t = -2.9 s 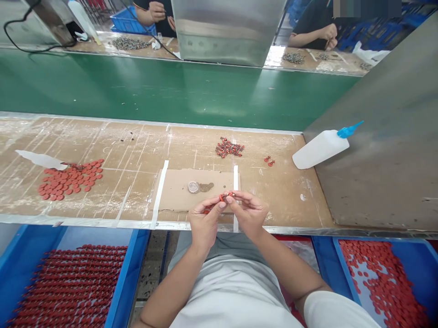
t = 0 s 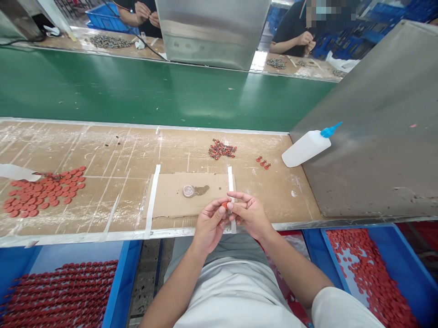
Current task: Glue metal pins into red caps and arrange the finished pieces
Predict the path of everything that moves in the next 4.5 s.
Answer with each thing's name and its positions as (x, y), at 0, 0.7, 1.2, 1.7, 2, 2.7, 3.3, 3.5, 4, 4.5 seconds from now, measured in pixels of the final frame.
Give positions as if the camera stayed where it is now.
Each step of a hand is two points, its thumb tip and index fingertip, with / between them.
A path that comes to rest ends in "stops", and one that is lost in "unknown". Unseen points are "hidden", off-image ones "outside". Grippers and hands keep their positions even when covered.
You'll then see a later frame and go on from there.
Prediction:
red cap: (224, 206) (211, 210) (209, 212) (199, 216) (183, 213) (174, 207) (172, 207) (171, 206) (181, 208) (183, 209)
metal pin with red parts: hidden (234, 155) (236, 165) (229, 169) (224, 175) (189, 187) (187, 190) (189, 183) (189, 201) (189, 204)
left hand: (224, 208)/(226, 201) (210, 213)/(210, 206) (207, 214)/(208, 207) (197, 218)/(196, 210) (182, 218)/(181, 209) (173, 211)/(172, 203) (171, 211)/(171, 205) (170, 211)/(170, 204) (177, 211)/(180, 205) (179, 212)/(182, 206)
right hand: (229, 206)/(227, 196) (231, 157)/(232, 155) (235, 168)/(232, 165) (225, 173)/(225, 171) (222, 178)/(220, 176) (190, 190)/(186, 186) (189, 194)/(182, 190) (191, 188)/(189, 180) (190, 208)/(191, 200) (191, 211)/(190, 203)

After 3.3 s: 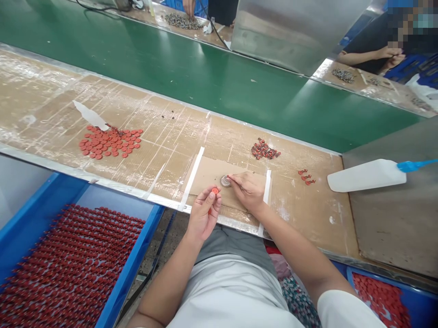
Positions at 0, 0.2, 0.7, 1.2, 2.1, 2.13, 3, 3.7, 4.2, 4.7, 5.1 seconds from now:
red cap: (215, 190) (215, 189) (228, 194) (230, 196) (231, 197) (231, 196) (253, 195) (286, 198) (304, 208) (292, 204) (287, 203)
metal pin with red parts: (231, 179) (236, 173) (240, 190) (239, 193) (239, 195) (239, 195) (261, 193) (294, 199) (312, 209) (298, 206) (293, 203)
left hand: (214, 194)/(213, 188) (214, 193)/(213, 187) (225, 196)/(227, 191) (227, 197)/(229, 192) (229, 200)/(229, 194) (230, 200)/(230, 194) (252, 199)/(250, 195) (286, 203)/(282, 200) (299, 211)/(292, 207) (290, 206)/(283, 205) (285, 205)/(278, 203)
right hand: (231, 183)/(227, 178) (236, 178)/(236, 170) (240, 197)/(243, 190) (238, 201)/(242, 193) (238, 202)/(239, 194) (239, 202)/(239, 194) (259, 200)/(262, 194) (289, 203)/(292, 198) (314, 213)/(311, 207) (297, 210)/(298, 202) (292, 208)/(293, 198)

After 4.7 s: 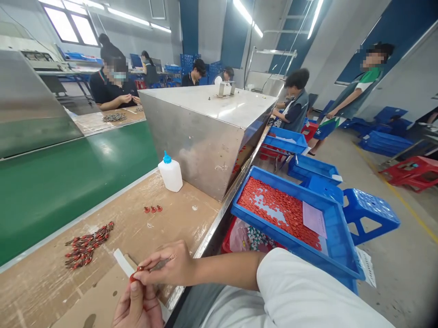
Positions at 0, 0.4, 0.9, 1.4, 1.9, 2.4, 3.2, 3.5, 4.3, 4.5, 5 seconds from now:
red cap: (133, 278) (128, 285) (123, 287) (121, 292) (126, 289) (145, 253) (165, 209) stops
metal pin with red parts: (140, 269) (135, 274) (131, 275) (127, 278) (130, 278) (147, 245) (167, 206) (163, 208) stops
red cap: hidden hidden hidden hidden hidden (128, 326) (126, 326) outside outside outside outside
left hand: (135, 280)/(135, 283) (131, 287)/(129, 290) (125, 293)/(123, 293) (112, 305)/(115, 297) (119, 300)/(119, 295) (118, 300)/(124, 289) (112, 308)/(122, 290) (95, 320)/(115, 288) outside/(121, 311) outside/(119, 319) outside
right hand: (136, 282)/(137, 267) (130, 289)/(130, 270) (127, 290)/(128, 274) (124, 291)/(125, 278) (124, 292)/(125, 280) (140, 254)/(144, 245) (162, 212)/(163, 207) (157, 230)/(158, 224) unknown

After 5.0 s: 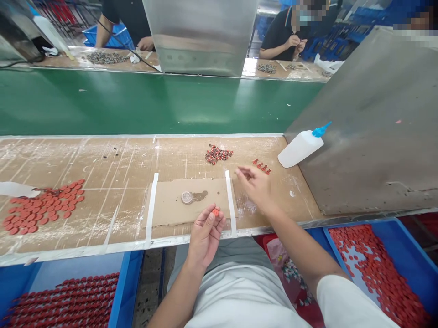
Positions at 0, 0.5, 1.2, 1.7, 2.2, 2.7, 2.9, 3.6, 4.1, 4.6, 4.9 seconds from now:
red cap: (216, 212) (203, 218) (201, 221) (187, 225) (174, 226) (170, 227) (170, 227) (169, 222) (177, 219) stops
metal pin with red parts: hidden (234, 149) (231, 153) (229, 157) (184, 192) (181, 197) (180, 197) (183, 192) (184, 215) stops
left hand: (213, 215)/(213, 207) (202, 219)/(202, 213) (199, 222)/(200, 215) (189, 225)/(191, 218) (180, 225)/(181, 218) (179, 226)/(180, 218) (178, 226)/(180, 218) (177, 222)/(178, 214) (185, 219)/(185, 211) stops
right hand: (238, 175)/(237, 169) (232, 152)/(231, 152) (234, 156)/(234, 155) (223, 160)/(225, 157) (189, 193)/(187, 188) (188, 198)/(185, 193) (188, 198)/(184, 195) (193, 194)/(194, 186) (195, 217)/(195, 208) (195, 218)/(192, 212) (195, 219)/(193, 212)

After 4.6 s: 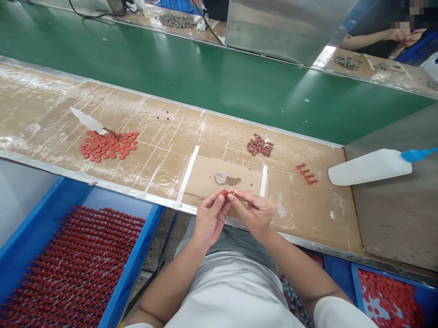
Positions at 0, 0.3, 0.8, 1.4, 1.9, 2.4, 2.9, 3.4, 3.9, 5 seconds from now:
red cap: (224, 193) (224, 193) (233, 193) (247, 194) (256, 192) (258, 192) (310, 193) (316, 188) stops
metal pin with red parts: (231, 192) (231, 192) (240, 193) (258, 194) (268, 192) (270, 192) (320, 194) (325, 191) (319, 186) (319, 186)
red cap: hidden hidden hidden hidden hidden hidden (252, 210) (251, 211) (254, 211) (246, 201)
left hand: (222, 196)/(223, 190) (222, 197)/(222, 191) (232, 199)/(230, 192) (251, 200)/(248, 194) (262, 199)/(258, 194) (265, 200)/(258, 193) (247, 191)/(262, 192) (246, 192)/(261, 191) (247, 191)/(266, 188) (242, 201)/(244, 196)
right hand: (231, 199)/(233, 192) (231, 200)/(233, 193) (239, 201)/(241, 193) (255, 200)/(258, 194) (264, 198)/(268, 191) (268, 198)/(270, 192) (315, 195)/(322, 190) (320, 190)/(325, 186) (270, 220)/(277, 209) (252, 204)/(251, 197)

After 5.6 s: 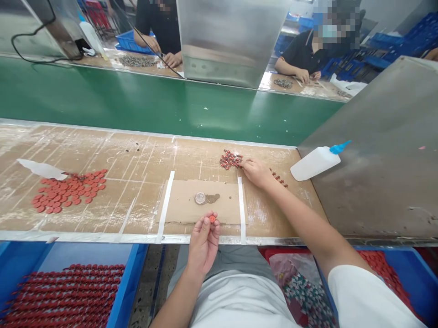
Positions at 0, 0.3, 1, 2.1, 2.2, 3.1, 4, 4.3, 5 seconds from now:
red cap: (212, 220) (210, 219) (207, 220) (192, 217) (192, 217) (189, 216) (196, 217) stops
metal pin with red parts: hidden hidden (239, 166) (221, 182) (213, 188) (201, 196) (202, 211) stops
left hand: (208, 219)/(209, 214) (206, 221)/(207, 215) (203, 223)/(204, 217) (190, 222)/(188, 214) (191, 222)/(189, 214) (188, 221)/(187, 213) (194, 221)/(194, 214) stops
right hand: (245, 167)/(239, 166) (242, 169)/(238, 169) (238, 170)/(236, 166) (220, 185)/(220, 179) (213, 190)/(212, 185) (201, 200)/(197, 196) (204, 219)/(204, 212) (204, 220)/(203, 213) (204, 221)/(202, 216)

